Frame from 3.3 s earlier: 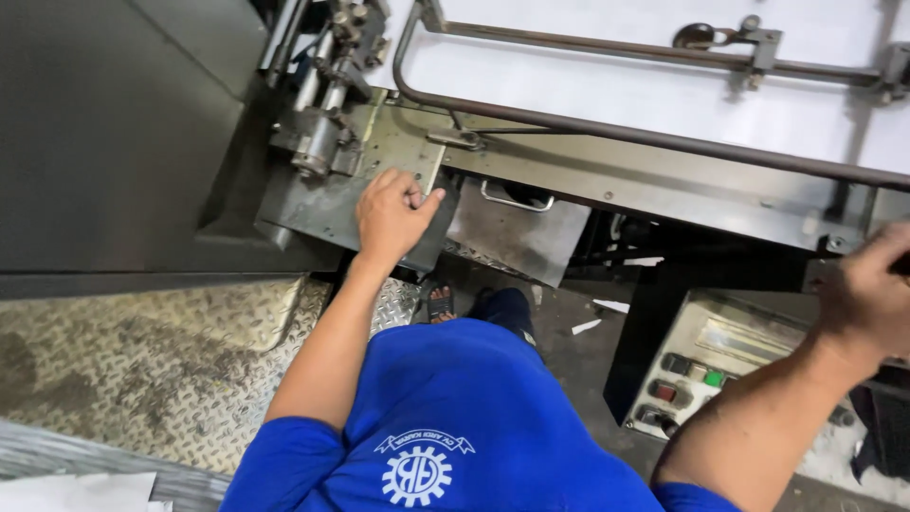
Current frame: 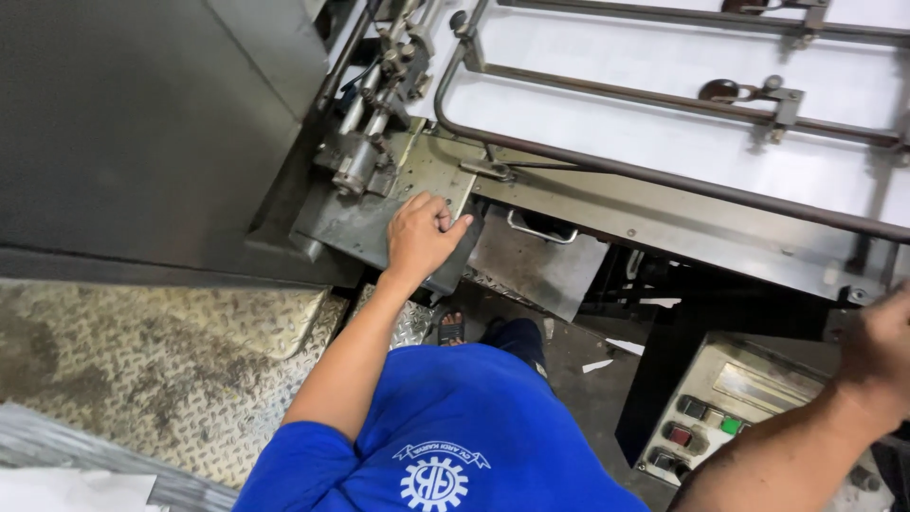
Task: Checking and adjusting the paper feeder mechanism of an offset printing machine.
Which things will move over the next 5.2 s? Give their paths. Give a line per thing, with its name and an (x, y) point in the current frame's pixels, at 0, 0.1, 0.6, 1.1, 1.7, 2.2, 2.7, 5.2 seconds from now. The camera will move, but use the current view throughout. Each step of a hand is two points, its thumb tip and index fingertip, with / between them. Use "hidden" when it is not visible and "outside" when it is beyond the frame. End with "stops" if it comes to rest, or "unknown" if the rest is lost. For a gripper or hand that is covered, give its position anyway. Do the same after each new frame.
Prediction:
right hand: outside/(885, 300) outside/(899, 292) outside outside outside outside outside outside

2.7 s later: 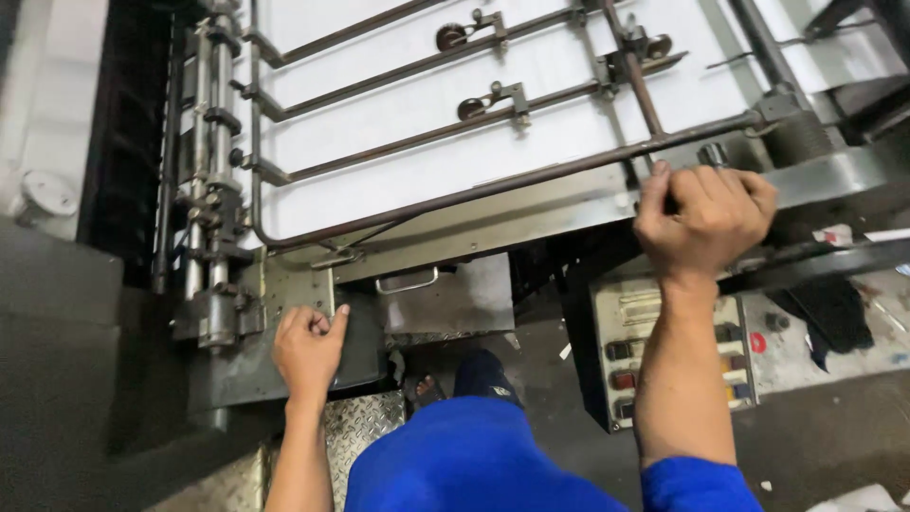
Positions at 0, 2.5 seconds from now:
right hand: (673, 177)/(673, 205) (715, 179)/(710, 198)

